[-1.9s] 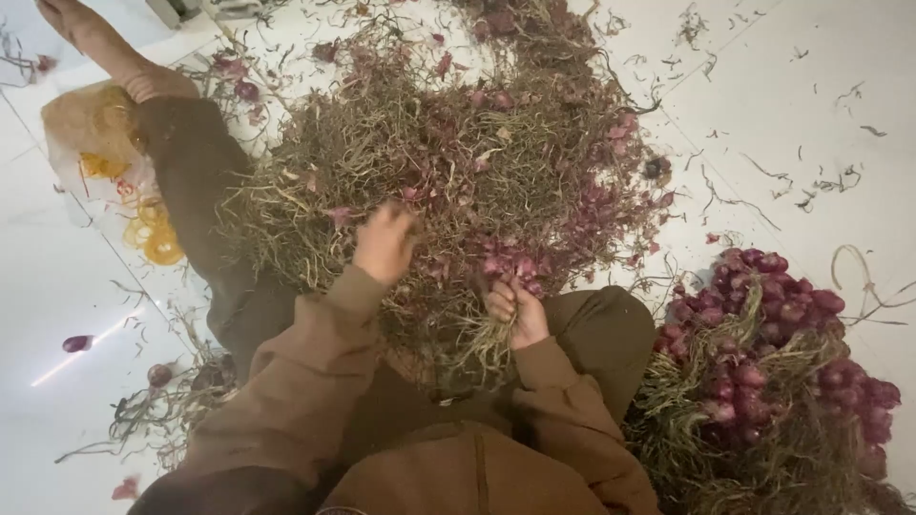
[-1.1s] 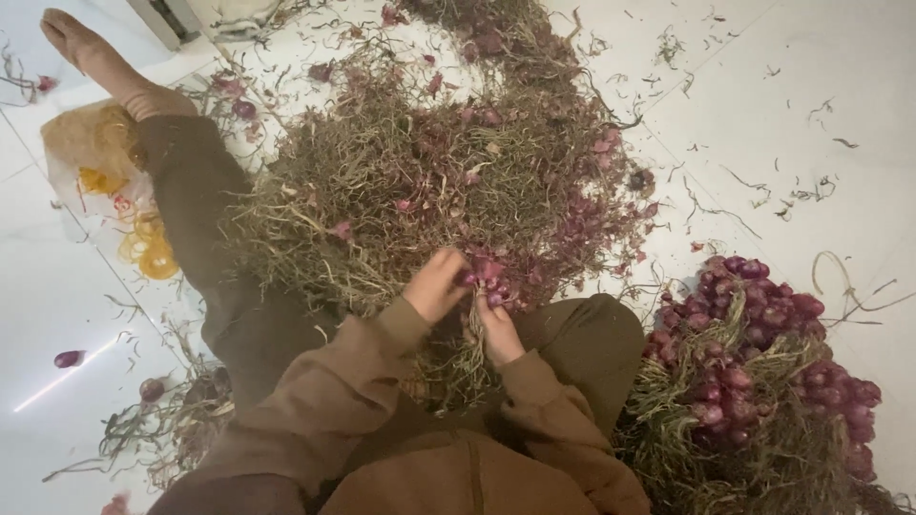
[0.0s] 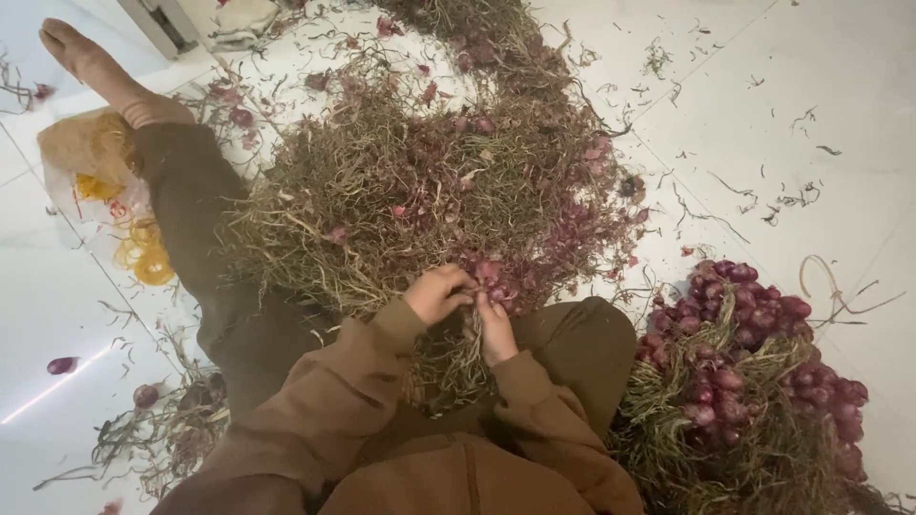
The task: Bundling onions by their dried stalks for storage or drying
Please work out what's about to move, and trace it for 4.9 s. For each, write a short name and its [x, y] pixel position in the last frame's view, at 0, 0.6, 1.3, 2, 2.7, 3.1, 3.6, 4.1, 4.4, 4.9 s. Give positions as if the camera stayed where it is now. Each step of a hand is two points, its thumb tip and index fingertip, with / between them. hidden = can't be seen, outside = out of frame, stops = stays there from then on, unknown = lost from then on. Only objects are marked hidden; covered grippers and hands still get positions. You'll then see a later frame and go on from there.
bunch of red onions with dried stalks: [484, 298] [482, 297] [483, 297] [536, 304] [486, 306] [492, 302] [526, 301] [507, 300] stops
left hand: [471, 303]/[470, 287] [455, 289]/[449, 279] [475, 305]/[474, 302] [337, 289]/[334, 276] [433, 251]/[445, 244] [484, 297]/[489, 291] [323, 277]/[317, 264] [388, 243]/[389, 234] [387, 236]/[383, 234] [417, 249]/[441, 225]
right hand: [483, 289]/[469, 303] [477, 290]/[467, 300] [491, 283]/[474, 283] [562, 277]/[550, 288] [493, 280]/[484, 305] [496, 286]/[478, 288] [557, 275]/[540, 285] [525, 275]/[523, 295] [519, 278]/[515, 289] [514, 283]/[508, 293]

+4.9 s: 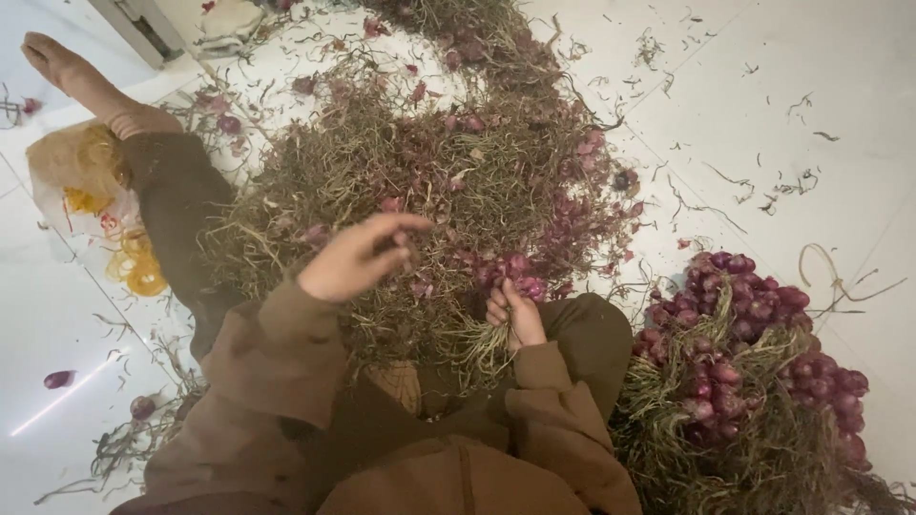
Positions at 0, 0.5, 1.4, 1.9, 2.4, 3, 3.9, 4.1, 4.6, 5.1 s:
bunch of red onions with dried stalks: [502, 298] [491, 295] [492, 301] [498, 297] [506, 297] [517, 295] [547, 282] [535, 288] [519, 281] [509, 288]
tangled clump of dried stalks and onions: hidden [496, 185] [496, 185] [496, 185] [496, 185] [523, 165] hidden hidden hidden hidden
left hand: [404, 249]/[428, 224] [481, 283]/[480, 272] [433, 262]/[439, 240] [325, 188]/[310, 169] [488, 217]/[500, 173] [528, 117]/[477, 115] [444, 232]/[443, 228] [475, 270]/[480, 256] [512, 243]/[510, 231] [485, 307]/[497, 291]
right hand: [507, 279]/[501, 289] [486, 284]/[460, 287] [504, 272]/[504, 295] [512, 272]/[511, 284] [515, 277]/[515, 291] [530, 274]/[528, 287] [559, 263]/[550, 274] [548, 262]/[536, 273] [530, 262]/[503, 288] [511, 269]/[502, 285]

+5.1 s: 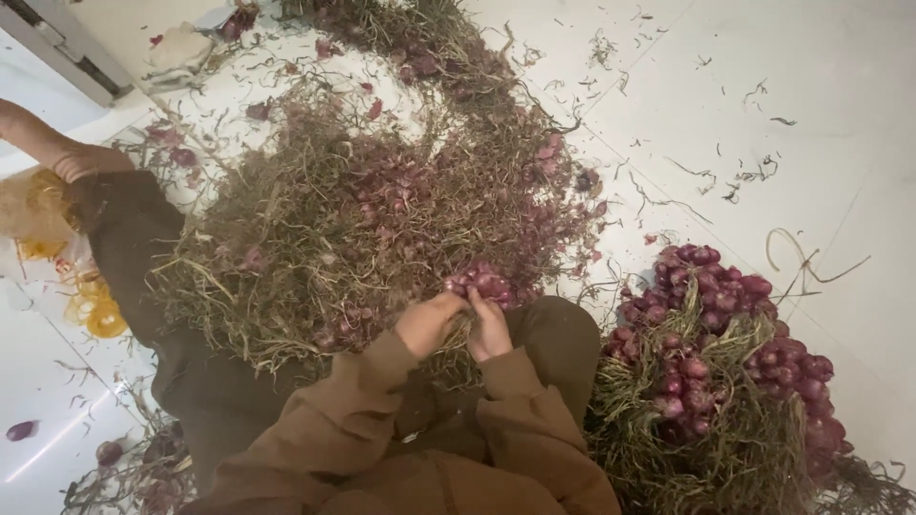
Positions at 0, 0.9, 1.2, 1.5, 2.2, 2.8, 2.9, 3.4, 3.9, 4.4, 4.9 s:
bunch of red onions with dried stalks: [474, 300] [481, 294] [484, 290] [491, 286] [495, 291] [492, 288] [489, 289] [487, 292] [487, 296] [496, 293] [484, 297]
left hand: [452, 320]/[464, 304] [420, 236]/[418, 208] [453, 231]/[443, 202] [485, 252]/[495, 228] [406, 204]/[413, 193] [432, 207]/[436, 194] [463, 248]/[470, 241] [449, 194]/[447, 179] [390, 196]/[377, 171] [497, 263]/[494, 259] [420, 153]/[412, 142]
right hand: [474, 281]/[466, 298] [487, 276]/[483, 299] [481, 267]/[470, 294] [477, 271]/[462, 281] [510, 263]/[502, 277] [500, 267]/[489, 274] [494, 269]/[480, 280] [485, 277]/[480, 282] [491, 275]/[483, 283] [488, 284]/[481, 281] [481, 286]/[472, 307]

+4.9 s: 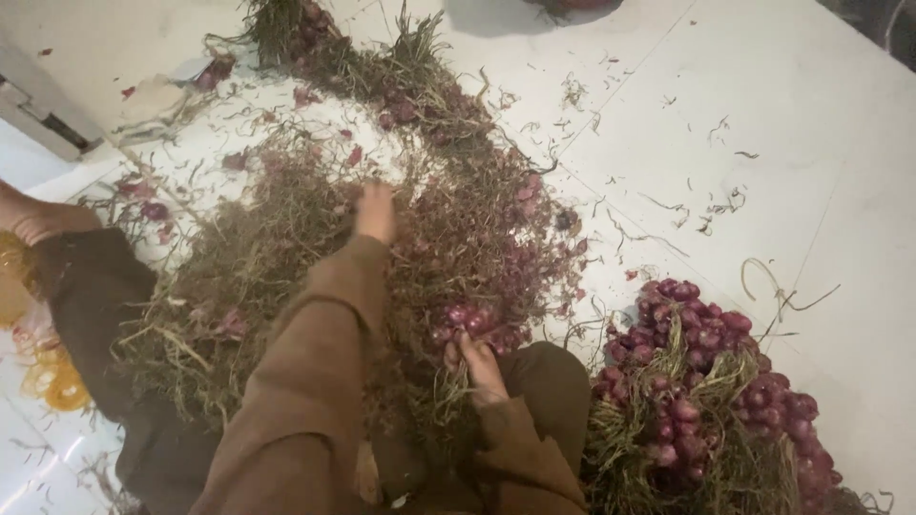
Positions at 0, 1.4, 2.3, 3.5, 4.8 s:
bunch of red onions with dried stalks: [467, 340] [455, 338] [476, 337] [465, 336] [483, 324]
left hand: [397, 198]/[389, 186] [398, 245]/[392, 231] [469, 325]/[471, 312] [446, 275]/[446, 259] [369, 262]/[366, 250]
right hand: [464, 329]/[455, 352] [458, 326]/[449, 343] [450, 355]/[456, 336] [448, 321]/[440, 325] [475, 304]/[467, 312]

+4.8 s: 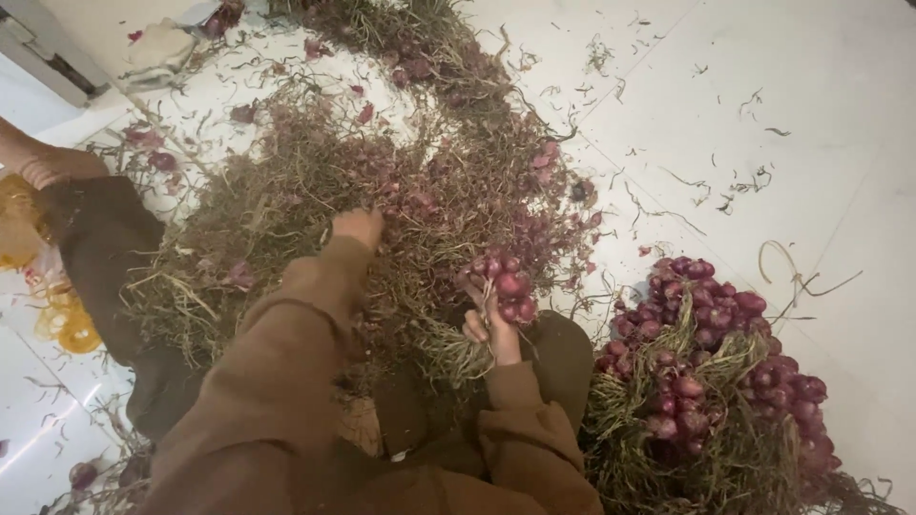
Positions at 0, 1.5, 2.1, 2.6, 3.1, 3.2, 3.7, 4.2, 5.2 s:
bunch of red onions with dried stalks: [491, 300] [485, 313] [480, 307] [492, 312] [497, 305] [499, 306] [498, 309] [509, 299] [508, 311]
left hand: [377, 233]/[374, 221] [405, 236]/[389, 243] [406, 205]/[413, 185] [494, 289]/[496, 277] [419, 233]/[443, 216] [428, 264]/[442, 260] [444, 257]/[451, 242] [489, 275]/[487, 249] [378, 302]/[377, 260]
right hand: [484, 281]/[475, 288] [493, 288]/[472, 309] [489, 284]/[462, 318] [514, 300]/[502, 282] [498, 284]/[482, 289] [503, 284]/[484, 291] [501, 288]/[481, 298] [474, 290]/[510, 275] [523, 292]/[509, 293]

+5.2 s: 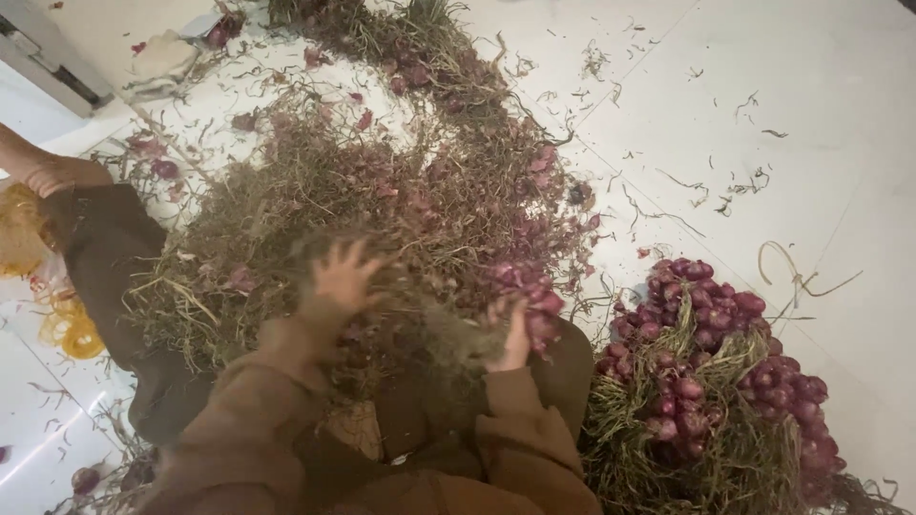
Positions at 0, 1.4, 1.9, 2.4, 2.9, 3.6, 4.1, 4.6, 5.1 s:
bunch of red onions with dried stalks: [512, 310] [500, 306] [500, 307] [491, 303] [500, 300] [500, 307] [507, 303] [498, 303] [488, 302]
left hand: [383, 302]/[382, 260] [429, 293]/[435, 286] [442, 258]/[438, 230] [485, 295]/[469, 277] [458, 244]/[452, 245] [407, 277]/[411, 272] [389, 260]/[385, 232] [441, 264]/[434, 244] [471, 267]/[458, 265]
right hand: [527, 291]/[513, 293] [504, 281]/[494, 296] [498, 288]/[492, 303] [463, 294]/[467, 302] [489, 316]/[482, 287] [517, 290]/[516, 318] [518, 296]/[515, 311] [476, 288]/[467, 285] [459, 325]/[456, 295]

